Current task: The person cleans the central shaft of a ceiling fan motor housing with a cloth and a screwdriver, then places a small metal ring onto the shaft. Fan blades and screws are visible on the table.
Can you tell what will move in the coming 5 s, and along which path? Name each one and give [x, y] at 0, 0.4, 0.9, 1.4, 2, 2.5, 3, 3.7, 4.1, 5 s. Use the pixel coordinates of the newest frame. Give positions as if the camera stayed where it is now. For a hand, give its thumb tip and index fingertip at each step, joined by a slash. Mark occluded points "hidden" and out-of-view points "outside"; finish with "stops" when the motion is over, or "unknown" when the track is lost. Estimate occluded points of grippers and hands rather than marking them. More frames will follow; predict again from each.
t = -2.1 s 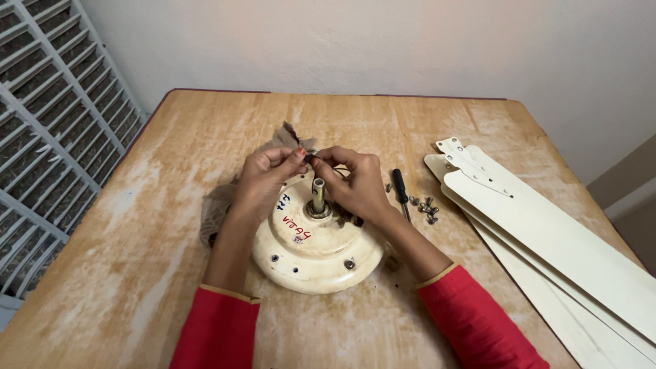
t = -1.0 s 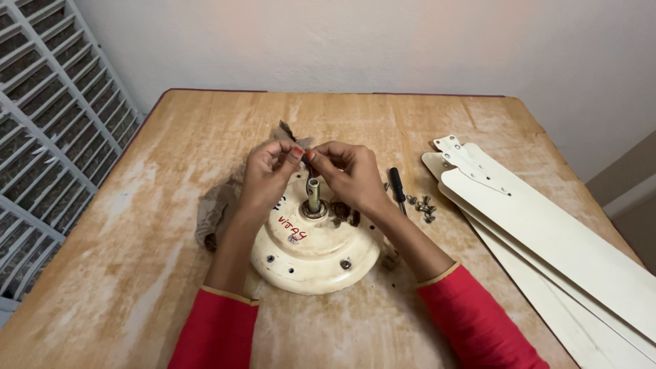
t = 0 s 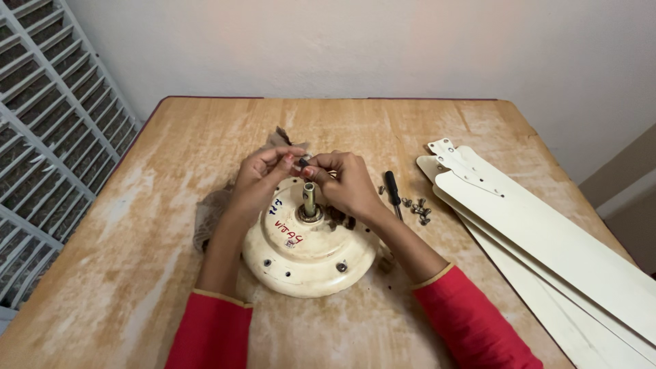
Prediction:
left hand: [293, 158]/[303, 154] [303, 167]/[310, 158] [300, 163]/[304, 157] [300, 162]/[298, 156] [297, 163]/[303, 156] [304, 162]/[310, 160] [303, 158]/[308, 157] [305, 161]/[308, 159] [301, 159]/[308, 157] [309, 165]/[308, 163]

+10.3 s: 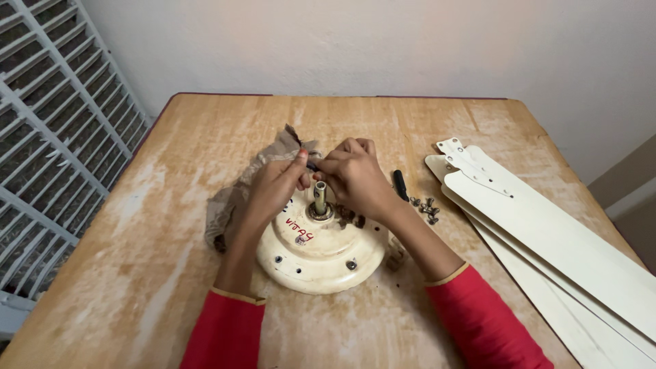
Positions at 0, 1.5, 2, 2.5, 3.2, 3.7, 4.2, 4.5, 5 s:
translucent plastic terminal connector clip: [396, 256] hidden [414, 258] [418, 269] [424, 220] [410, 202] [408, 202] [403, 207] [404, 207]
left hand: [304, 153]/[305, 187] [428, 266]/[407, 260] [407, 269]/[397, 260] [414, 283]/[393, 270] [407, 230]/[401, 216] [388, 199]/[397, 207] [389, 201]/[399, 206] [386, 198]/[390, 212] [391, 202]/[399, 205]
right hand: [324, 181]/[310, 161] [426, 264]/[411, 243] [448, 245]/[434, 232] [437, 246]/[434, 244] [450, 194]/[451, 191] [421, 223]/[421, 213] [419, 219]/[421, 210] [422, 220]/[422, 216] [419, 221]/[418, 215]

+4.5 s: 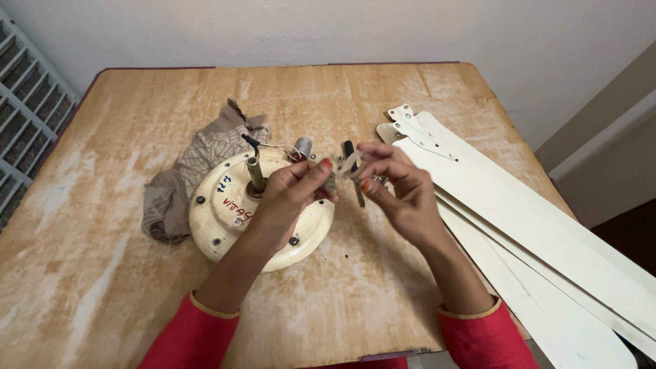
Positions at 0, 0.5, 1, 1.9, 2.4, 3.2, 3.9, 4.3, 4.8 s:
translucent plastic terminal connector clip: [342, 174] [344, 175] [324, 151] [322, 159] [330, 164] [307, 154] stops
black-handled screwdriver: [355, 173] [355, 173] [355, 173] [343, 167] [343, 158] [382, 174] [363, 187] [356, 192] [371, 192]
left hand: [324, 166]/[330, 180] [328, 170]/[340, 173] [312, 162]/[319, 156] [316, 164]/[321, 166] [325, 167]/[327, 171] [302, 154]/[306, 160] [300, 156]/[306, 162] [303, 157]/[304, 164] [297, 156]/[302, 165]
right hand: [360, 186]/[360, 181] [358, 187]/[357, 182] [369, 202]/[363, 199] [351, 175]/[356, 170] [346, 164]/[355, 162] [391, 163]/[397, 164] [368, 175]/[380, 179] [363, 182]/[376, 180] [385, 180]/[397, 179]

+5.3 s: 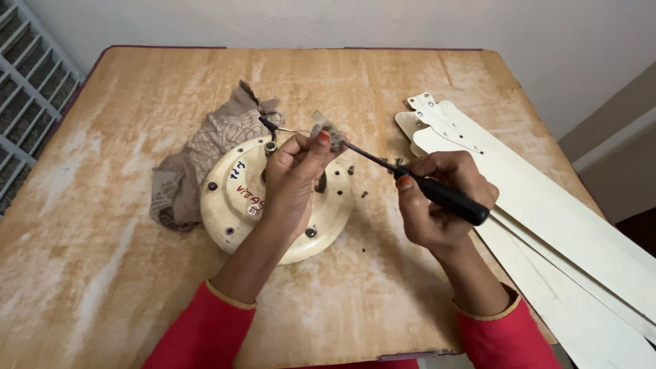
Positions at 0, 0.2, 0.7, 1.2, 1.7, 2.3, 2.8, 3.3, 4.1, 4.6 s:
translucent plastic terminal connector clip: [327, 131] [327, 130] [320, 129] [317, 130] [316, 129] [318, 130] [319, 128] [319, 126] [314, 123] [313, 122]
black-handled screwdriver: [412, 179] [404, 187] [390, 187] [389, 184] [393, 178] [400, 173] [402, 169] [400, 168] [391, 179] [405, 173]
left hand: [321, 136]/[323, 147] [321, 136]/[323, 145] [322, 138]/[325, 145] [320, 139]/[323, 146] [315, 136]/[318, 145] [315, 138]/[317, 145] [312, 133]/[315, 142] [314, 135]/[315, 140] [313, 133]/[311, 142] [309, 128]/[310, 135]
right hand: [410, 168]/[425, 170] [400, 177]/[415, 178] [385, 182]/[387, 181] [381, 185]/[386, 186] [386, 188]/[384, 185] [393, 177]/[392, 175] [395, 174]/[399, 164] [396, 172]/[404, 163] [377, 178]/[405, 176] [405, 176]/[414, 166]

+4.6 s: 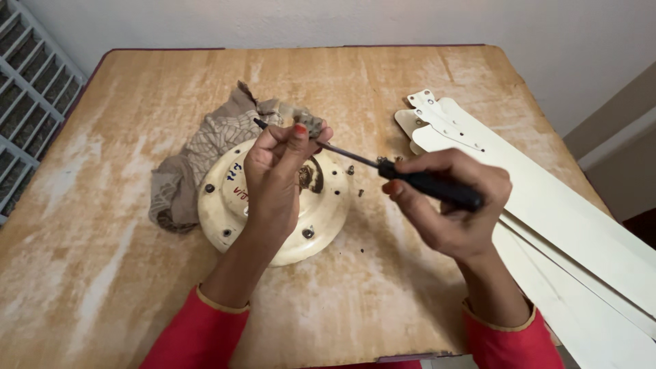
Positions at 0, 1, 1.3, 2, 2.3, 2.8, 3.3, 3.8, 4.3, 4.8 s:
translucent plastic terminal connector clip: [305, 122] [302, 119] [298, 116] [290, 115] [287, 112] [291, 114] [287, 111] [293, 115] stops
black-handled screwdriver: [398, 173] [384, 184] [380, 182] [374, 181] [368, 180] [375, 179] [369, 173] [382, 180] [371, 182] [369, 183]
left hand: [301, 129]/[303, 136] [300, 127]/[302, 136] [303, 128]/[301, 136] [298, 130]/[300, 132] [294, 127]/[294, 133] [296, 130]/[298, 132] [284, 125]/[288, 125] [289, 132]/[292, 129] stops
right hand: [398, 176]/[407, 165] [387, 190]/[387, 186] [382, 189]/[382, 187] [369, 185]/[381, 180] [364, 186]/[382, 187] [369, 180]/[385, 182] [365, 185]/[379, 170] [382, 179]/[398, 177] [367, 185]/[384, 181] [365, 184]/[382, 182]

